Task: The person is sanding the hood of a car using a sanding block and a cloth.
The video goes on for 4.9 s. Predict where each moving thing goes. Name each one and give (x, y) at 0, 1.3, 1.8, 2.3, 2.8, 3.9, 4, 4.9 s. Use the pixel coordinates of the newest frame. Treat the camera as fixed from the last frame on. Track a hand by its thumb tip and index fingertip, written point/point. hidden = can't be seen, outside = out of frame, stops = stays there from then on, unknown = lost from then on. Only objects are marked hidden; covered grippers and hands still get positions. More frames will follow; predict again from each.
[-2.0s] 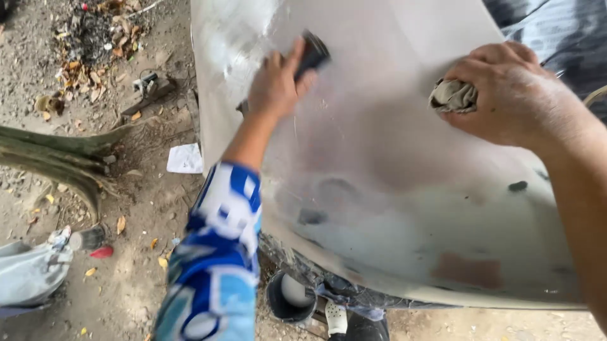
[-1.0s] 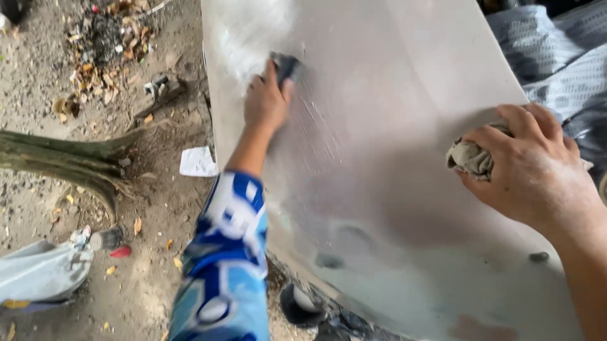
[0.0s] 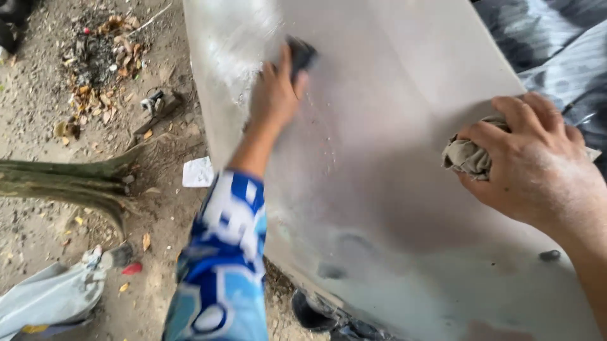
black sanding block: (282, 83) (273, 183) (277, 185) (296, 163) (331, 159) (331, 95) (313, 43) (291, 71)
beige cloth rag: (469, 155) (498, 157) (505, 161) (486, 156) (467, 151) stops
left hand: (303, 75)/(282, 45) (294, 184)/(269, 155) (299, 189)/(275, 158) (317, 161)/(300, 124) (360, 173)/(350, 131) (354, 101)/(345, 58) (343, 43)/(326, 5) (314, 64)/(293, 30)
right hand: (469, 179)/(476, 138) (487, 172)/(491, 148) (487, 181)/(486, 157) (488, 170)/(486, 135) (468, 174)/(471, 130) (465, 173)/(464, 134) stops

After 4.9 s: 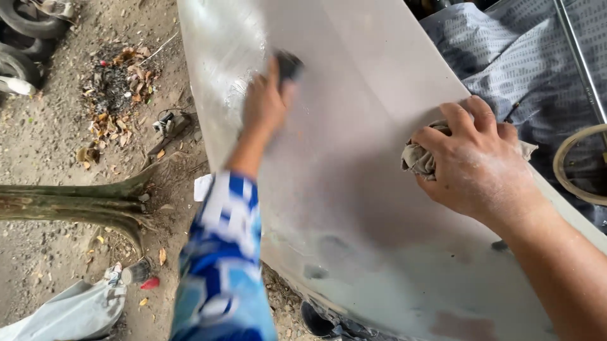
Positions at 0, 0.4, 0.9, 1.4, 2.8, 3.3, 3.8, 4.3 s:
black sanding block: (271, 93) (303, 156) (309, 139) (297, 127) (318, 155) (306, 152) (301, 149) (296, 143)
left hand: (292, 85)/(270, 56) (321, 155)/(304, 119) (330, 139)/(314, 102) (315, 127)/(295, 92) (340, 159)/(327, 118) (328, 162)/(315, 125) (317, 147)/(296, 113) (313, 145)/(288, 112)

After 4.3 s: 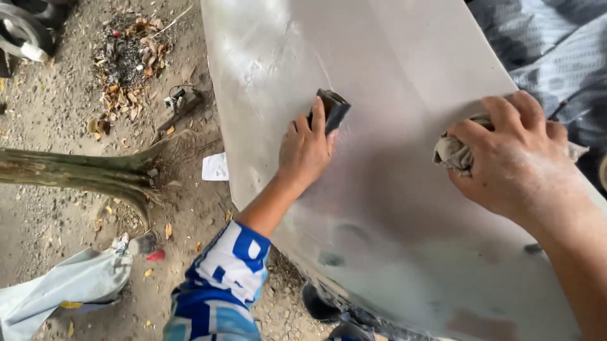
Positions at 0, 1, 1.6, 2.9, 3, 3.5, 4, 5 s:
black sanding block: (316, 130) (335, 119) (321, 69) (347, 132) (329, 108) (324, 96) (316, 96) (321, 81)
left hand: (333, 133)/(310, 96) (358, 130)/(349, 87) (343, 78)/(339, 36) (369, 144)/(365, 101) (347, 115)/(345, 75) (344, 100)/(335, 60) (336, 102)/(328, 64) (343, 82)/(329, 43)

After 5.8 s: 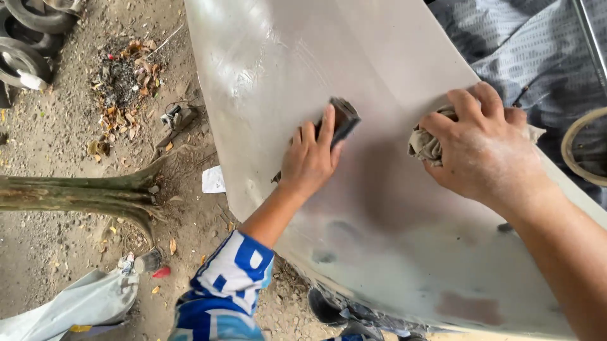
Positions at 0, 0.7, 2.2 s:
black sanding block: (320, 139) (262, 92) (258, 296)
beige cloth rag: (428, 143) (430, 145) (359, 210)
left hand: (342, 146)/(329, 108) (271, 74)/(248, 57) (261, 280)/(245, 261)
right hand: (433, 168)/(428, 127) (433, 168)/(430, 125) (344, 223)/(335, 221)

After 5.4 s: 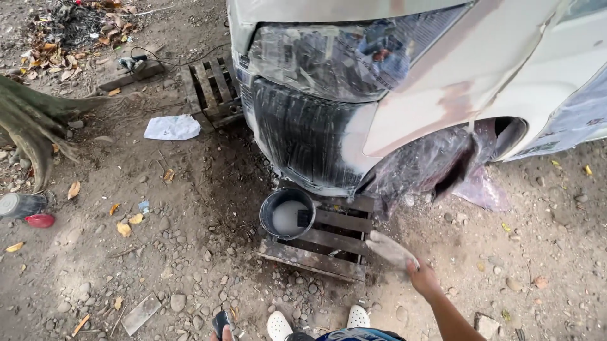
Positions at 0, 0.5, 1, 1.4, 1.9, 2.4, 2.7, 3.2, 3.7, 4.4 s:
black sanding block: hidden hidden (189, 307) (220, 288) (277, 237) (271, 241) (268, 239) (292, 222) (284, 234) (272, 221)
beige cloth rag: (391, 250) (383, 256) (375, 262) (334, 215) (291, 213) (294, 222) (286, 232) (271, 219) (284, 210) (302, 223)
right hand: (407, 261)/(410, 255) (413, 305)/(413, 306) (391, 258)/(395, 254) (341, 213)/(345, 210) (296, 203)/(299, 206) (286, 224)/(294, 220) (283, 231)/(285, 228) (270, 221)/(274, 213) (280, 211)/(287, 207) (295, 222)/(298, 216)

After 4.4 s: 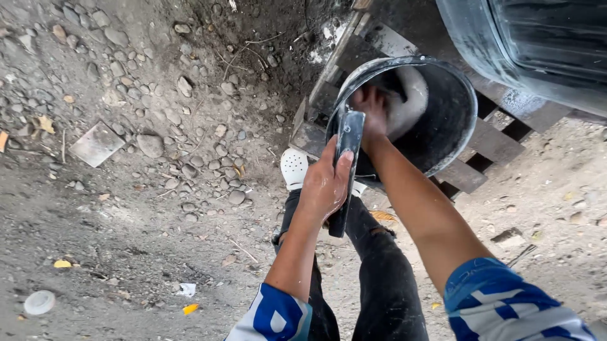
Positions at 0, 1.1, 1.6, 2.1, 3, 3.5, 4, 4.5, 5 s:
black sanding block: (346, 172) (342, 200) hidden hidden hidden hidden hidden hidden hidden
beige cloth rag: (379, 102) (481, 311) hidden hidden hidden hidden hidden hidden hidden
left hand: (348, 153)/(334, 137) (338, 175)/(340, 158) unknown
right hand: (365, 95)/(375, 78) outside/(476, 250) unknown

